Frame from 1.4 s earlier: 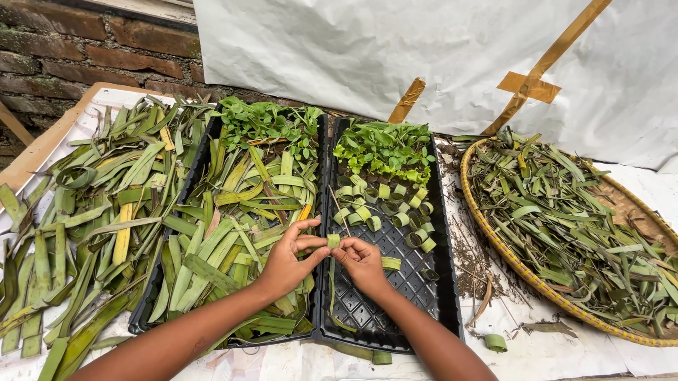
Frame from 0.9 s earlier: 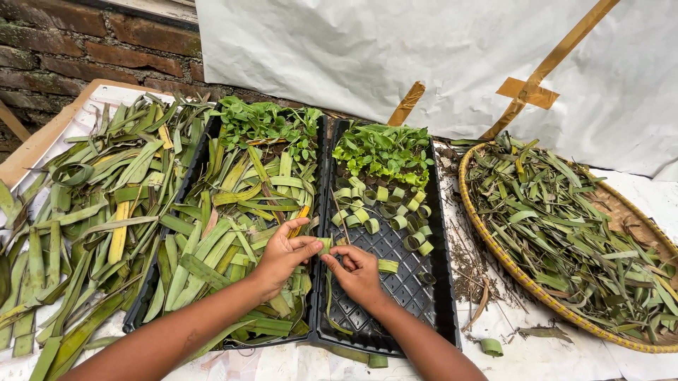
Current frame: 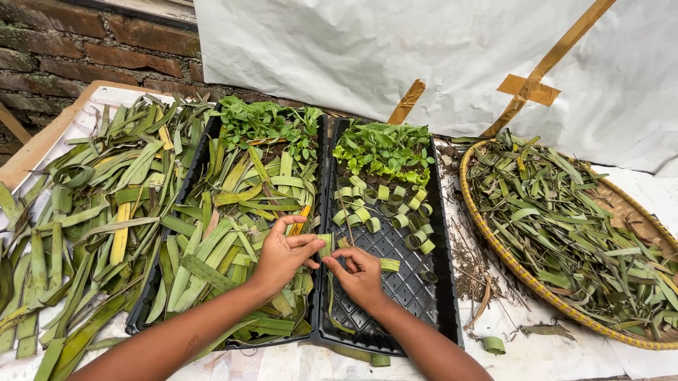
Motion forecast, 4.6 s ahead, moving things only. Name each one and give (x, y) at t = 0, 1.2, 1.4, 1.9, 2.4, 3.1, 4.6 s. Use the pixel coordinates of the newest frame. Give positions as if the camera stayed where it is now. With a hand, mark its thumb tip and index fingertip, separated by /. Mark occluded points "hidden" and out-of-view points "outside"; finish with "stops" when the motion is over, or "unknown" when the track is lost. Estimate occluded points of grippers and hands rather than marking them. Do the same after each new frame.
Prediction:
rolled green leaf ring: (324, 244) (321, 243) (300, 217) (292, 208) (316, 221) (327, 235) (334, 259)
thin wooden stick: (347, 224) (347, 229) (325, 224) (318, 232) (368, 235) (379, 264) hidden
left hand: (321, 243)/(307, 223) (318, 247)/(308, 217) (299, 224)/(285, 201) (293, 217)/(279, 203) (316, 225)/(293, 217) (324, 239)/(312, 225) (330, 260)/(336, 235)
right hand: (325, 258)/(332, 256) (358, 242)/(350, 225) (349, 246)/(336, 234) (348, 243)/(338, 234) (372, 235)/(378, 224) (339, 246)/(342, 246) (340, 255)/(328, 247)

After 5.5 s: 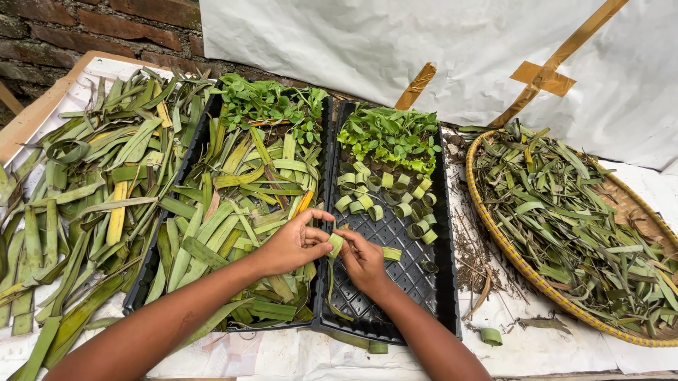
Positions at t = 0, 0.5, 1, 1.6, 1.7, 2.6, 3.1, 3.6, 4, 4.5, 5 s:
rolled green leaf ring: (335, 244) (332, 245) (328, 252) (330, 251) (329, 252) (333, 251) (322, 231) (324, 229) (323, 231) (324, 233) (325, 239)
thin wooden stick: hidden hidden hidden hidden hidden hidden (398, 284) (395, 278) (380, 270) (360, 285) (374, 259)
left hand: (330, 249)/(333, 218) (327, 233)/(330, 219) (333, 250)/(328, 215) (332, 244)/(331, 222) (333, 243)/(330, 221) (334, 251)/(335, 230) (325, 236)/(326, 218) (325, 234)/(327, 215) (324, 233)/(326, 207) (323, 242)/(329, 216) (322, 243)/(332, 219)
right hand: (342, 242)/(336, 233) (340, 244)/(333, 235) (335, 247)/(327, 239) (339, 249)/(330, 239) (338, 248)/(329, 239) (337, 249)/(330, 242) (362, 257)/(339, 247) (339, 245)/(343, 246) (336, 245)/(342, 250) (327, 248)/(333, 258) (333, 243)/(340, 247)

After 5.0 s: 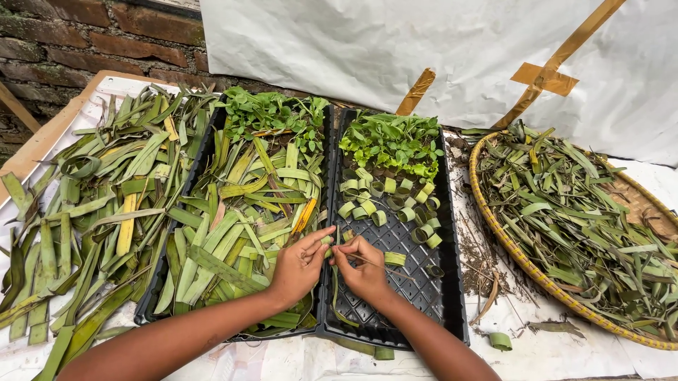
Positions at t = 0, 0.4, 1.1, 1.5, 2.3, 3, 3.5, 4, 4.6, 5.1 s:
thin wooden stick: (376, 265) (385, 256) (385, 256) (376, 267) (382, 240) (377, 241) (380, 245) (380, 257) stops
left hand: (324, 250)/(333, 225) (327, 244)/(322, 215) (326, 241)/(301, 210) (327, 240)/(301, 208) (324, 244)/(306, 209) (325, 247)/(318, 221) (326, 250)/(316, 240) (324, 247)/(309, 243) (325, 248)/(314, 240) (328, 249)/(314, 230)
right hand: (336, 249)/(342, 254) (340, 245)/(346, 246) (339, 243)/(347, 244) (337, 244)/(339, 245) (346, 238)/(347, 236) (345, 242)/(346, 239) (345, 247)/(346, 244) stops

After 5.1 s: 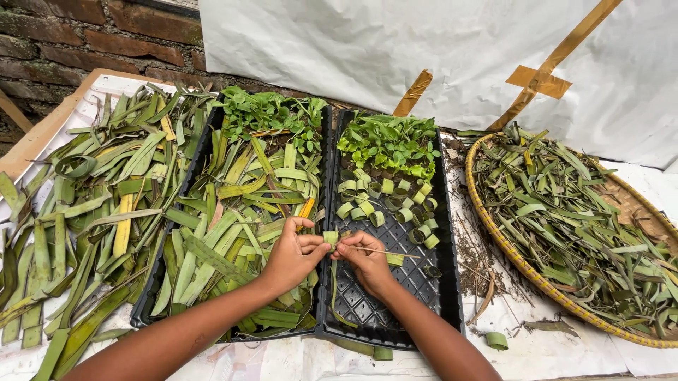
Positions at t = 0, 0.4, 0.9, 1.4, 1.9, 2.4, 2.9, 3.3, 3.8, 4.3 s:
thin wooden stick: (377, 251) (373, 252) (375, 264) (376, 259) hidden hidden hidden hidden hidden hidden
left hand: (327, 247)/(312, 228) (325, 250)/(307, 236) (325, 252)/(312, 250) (327, 247)/(309, 261) (330, 246)/(319, 239) (325, 249)/(326, 224) (328, 246)/(328, 224) (329, 245)/(323, 219) (332, 251)/(329, 219) (333, 251)/(332, 223)
right hand: (339, 245)/(344, 243) (334, 249)/(344, 249) (334, 252)/(341, 255) (337, 246)/(343, 249) (352, 226)/(354, 218) (345, 237)/(343, 234) (344, 239)/(342, 241) (347, 241)/(342, 239) (346, 240)/(340, 242) (350, 236)/(335, 257)

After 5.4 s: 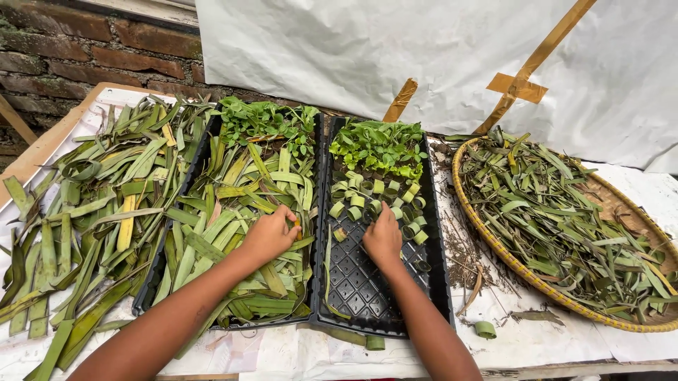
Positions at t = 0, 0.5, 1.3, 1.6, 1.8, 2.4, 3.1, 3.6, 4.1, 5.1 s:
flat green leaf strip: hidden hidden (296, 182) (308, 185) (293, 174) (319, 226) (255, 185) (286, 195) (291, 202) (308, 219)
yellow-orange leaf strip: (296, 226) (296, 226) (266, 201) (278, 196) (273, 206) (304, 233) (284, 215) (271, 204) (273, 209) (292, 227)
narrow dark green leaf strip: hidden hidden hidden hidden hidden (327, 213) (330, 218) (341, 219) stops
left hand: (298, 233)/(293, 226) (288, 215)/(279, 197) (280, 204)/(273, 184) (288, 203)/(280, 185) (280, 198)/(271, 178) (318, 234)/(306, 197) (254, 185)/(229, 182) (289, 201)/(279, 189) (294, 207)/(287, 197) (306, 219)/(306, 214)
right hand: (373, 224)/(383, 202) (377, 225)/(377, 215) (346, 229)/(345, 233) (334, 240)/(327, 238) (340, 236)/(331, 234) (328, 236)/(320, 226) (351, 223)/(347, 218) (335, 266)/(343, 262) (331, 262)/(335, 259) (350, 229)/(351, 225)

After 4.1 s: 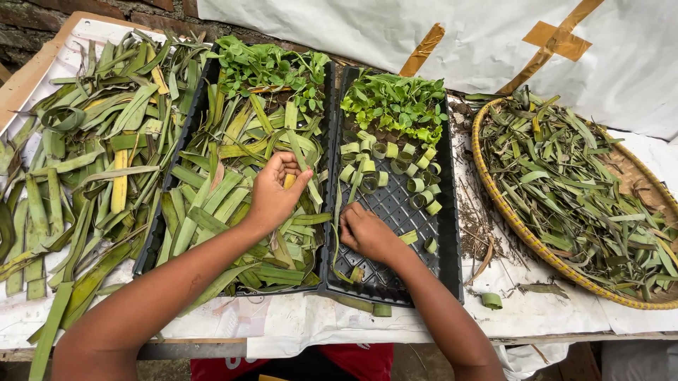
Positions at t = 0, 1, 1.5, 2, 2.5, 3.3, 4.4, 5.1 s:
flat green leaf strip: (304, 167) (322, 187) (327, 189) (326, 201) (340, 232) (340, 202) (346, 206) (346, 204)
yellow-orange leaf strip: (289, 181) (311, 204) (321, 215) (317, 228) (323, 226) (332, 225) hidden (330, 229)
left hand: (306, 173)/(299, 162) (321, 188)/(320, 182) (327, 201)/(324, 174) (329, 193)/(331, 198) (342, 225)/(344, 233) (343, 208)/(344, 210) (340, 223)/(339, 202) (343, 216)/(336, 201)
right hand: (342, 231)/(347, 228) (365, 198)/(366, 194) (350, 214)/(346, 210) (342, 220)/(348, 222) (364, 209)/(356, 204) (352, 218)/(347, 212) stops

